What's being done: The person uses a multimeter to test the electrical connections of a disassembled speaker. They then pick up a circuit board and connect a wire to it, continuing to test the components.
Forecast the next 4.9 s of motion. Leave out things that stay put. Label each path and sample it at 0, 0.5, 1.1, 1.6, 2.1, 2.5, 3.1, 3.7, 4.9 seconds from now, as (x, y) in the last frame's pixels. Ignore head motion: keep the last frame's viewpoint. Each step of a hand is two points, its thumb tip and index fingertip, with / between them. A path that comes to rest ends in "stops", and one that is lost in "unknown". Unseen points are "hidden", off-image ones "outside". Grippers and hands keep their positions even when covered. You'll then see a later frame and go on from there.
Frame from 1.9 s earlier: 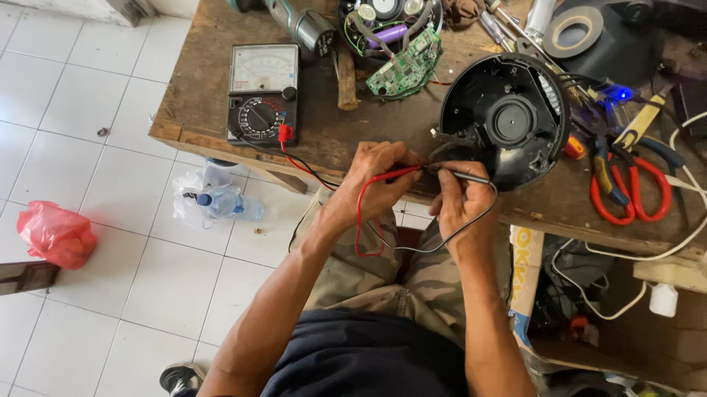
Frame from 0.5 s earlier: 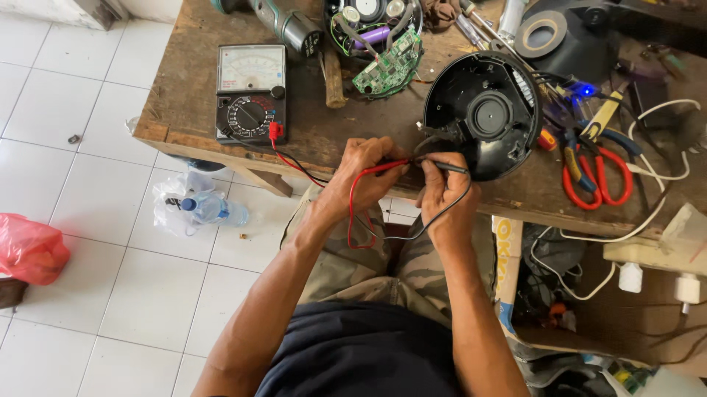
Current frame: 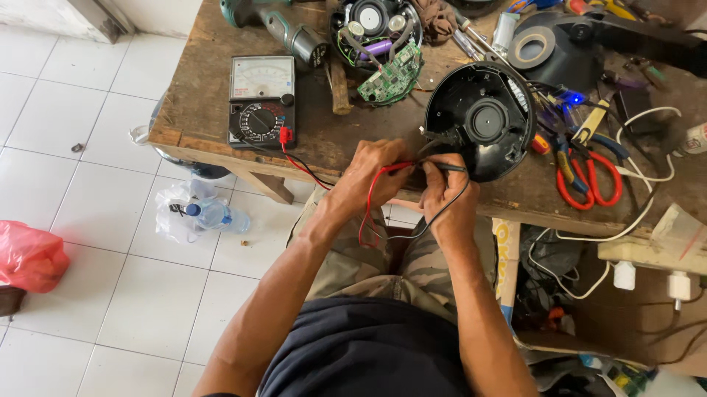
round black speaker shell: (481, 120) (481, 120) (481, 120) (481, 120) (480, 119) (481, 119) (463, 127) (455, 126) (447, 125)
red multimeter probe: (398, 167) (403, 167) (394, 169) (419, 163) (436, 180) (436, 164) (440, 158) (434, 171) hidden
black multimeter probe: (447, 167) (447, 167) (443, 174) (544, 217) (512, 186) (510, 188) (511, 191) (504, 146) (503, 153)
left hand: (411, 172)/(406, 166) (413, 172)/(408, 163) (413, 174)/(407, 166) (439, 137)/(441, 121) (454, 171)/(445, 165) (456, 155)/(447, 137) (465, 157)/(462, 126) (460, 164)/(441, 157) (451, 161)/(438, 151)
right hand: (428, 163)/(424, 164) (427, 163)/(423, 163) (428, 168)/(425, 164) (545, 191)/(554, 180) (479, 174)/(504, 170) (481, 177)/(502, 170) (497, 179)/(500, 166) (484, 134)/(487, 126) (485, 136)/(487, 131)

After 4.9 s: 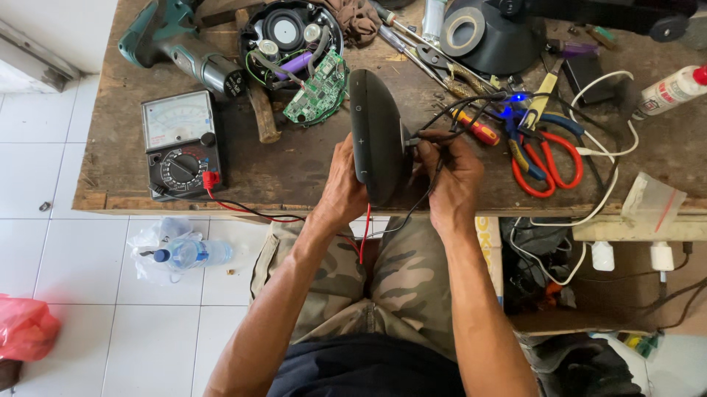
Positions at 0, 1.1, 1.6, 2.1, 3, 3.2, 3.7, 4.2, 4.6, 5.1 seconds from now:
left hand: (389, 175)/(377, 164) (397, 172)/(385, 168) (393, 167)/(391, 165) (396, 171)/(386, 168) (396, 166)/(391, 162) (395, 170)/(385, 164) (396, 167)/(388, 161) (393, 165)/(386, 157) (394, 168)/(388, 160) (398, 170)/(392, 160)

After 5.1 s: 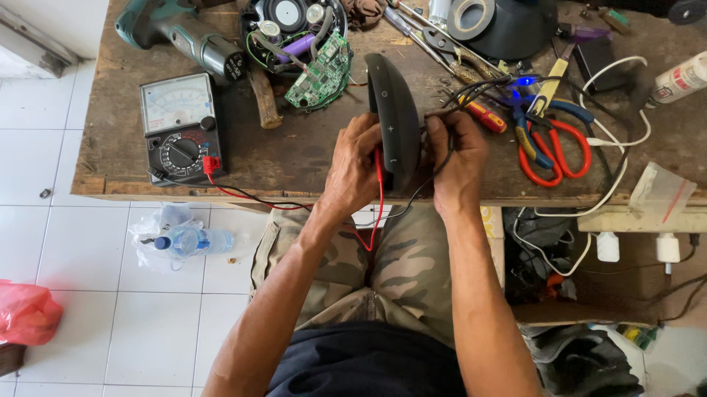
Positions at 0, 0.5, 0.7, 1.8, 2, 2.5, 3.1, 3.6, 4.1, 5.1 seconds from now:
round black speaker shell: (394, 122) (394, 120) (395, 120) (413, 120) stops
red multimeter probe: (378, 164) (376, 162) (376, 162) (351, 177) (326, 186) (312, 184) (330, 185) (332, 186) stops
black multimeter probe: (450, 137) (443, 139) (443, 139) (477, 176) (477, 184) (498, 211) (384, 211) (378, 190) (376, 189) (371, 178)
left hand: (401, 155)/(395, 145) (400, 145)/(400, 122) (402, 146)/(399, 121) (370, 142)/(374, 114) (339, 153)/(332, 128) (330, 172)/(334, 157) (345, 177)/(345, 165) (344, 175)/(343, 168) stops
right hand: (429, 120)/(429, 123) (423, 117)/(422, 126) (423, 118)/(421, 127) (450, 159)/(464, 141) (451, 166)/(471, 144) (497, 225)/(510, 180) (375, 206)/(380, 191) (364, 185)/(364, 175) (358, 177)/(358, 172) (354, 166)/(353, 164)

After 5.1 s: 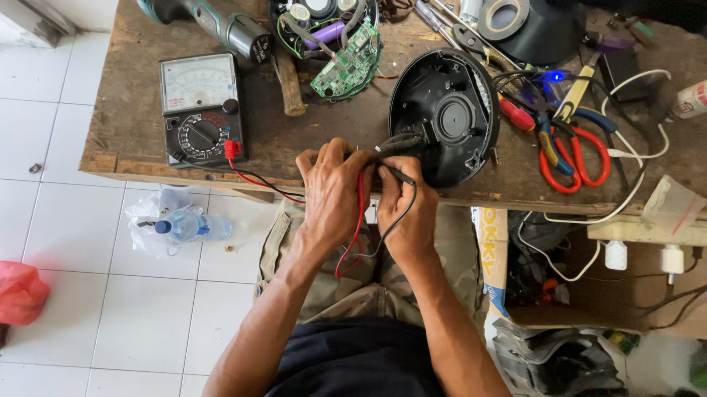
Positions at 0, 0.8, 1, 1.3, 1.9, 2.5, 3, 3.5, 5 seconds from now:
red multimeter probe: (361, 180) (347, 171) (343, 174) (337, 180) (343, 162) (354, 157) stops
left hand: (371, 172)/(370, 165) (360, 172)/(361, 149) (360, 172)/(364, 152) (364, 172)/(371, 159) (374, 157)/(372, 157) stops

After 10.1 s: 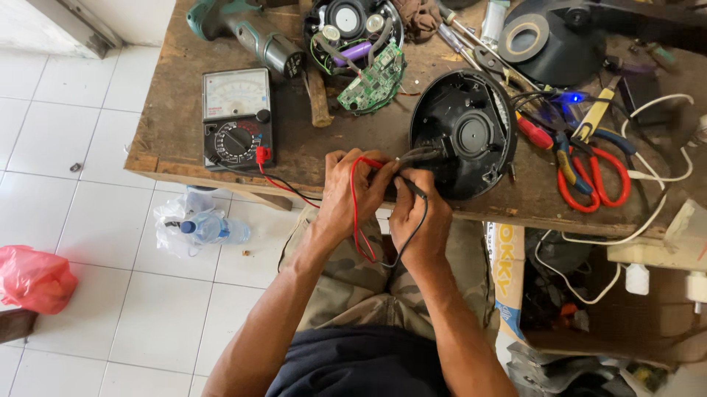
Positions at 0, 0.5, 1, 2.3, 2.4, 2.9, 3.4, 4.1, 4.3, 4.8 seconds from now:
red multimeter probe: (373, 163) (371, 162) (371, 162) (335, 191) (335, 191) (348, 194) (362, 174) stops
black multimeter probe: (413, 186) (413, 185) (412, 185) (422, 205) (421, 204) (409, 201) (392, 194) (393, 193) (394, 187) (421, 229)
green circuit board: (372, 82) (372, 82) (372, 82) (372, 82) (372, 82) (372, 82) (372, 82) (383, 69) (382, 67) (353, 46)
left hand: (396, 167)/(391, 167) (394, 167)/(391, 168) (394, 167)/(391, 167) (359, 175)/(365, 161) (360, 174)/(367, 156) (342, 179)/(369, 146) (346, 122)/(359, 95) (379, 121)/(367, 69) (369, 103)/(364, 71) (345, 78)/(328, 97)
right hand: (400, 175)/(402, 171) (400, 173)/(401, 171) (398, 174)/(401, 171) (405, 196)/(406, 191) (406, 195)/(408, 190) (403, 187)/(397, 172) (395, 174)/(389, 150) (395, 175)/(394, 149) (394, 168)/(395, 153) (414, 196)/(426, 188)

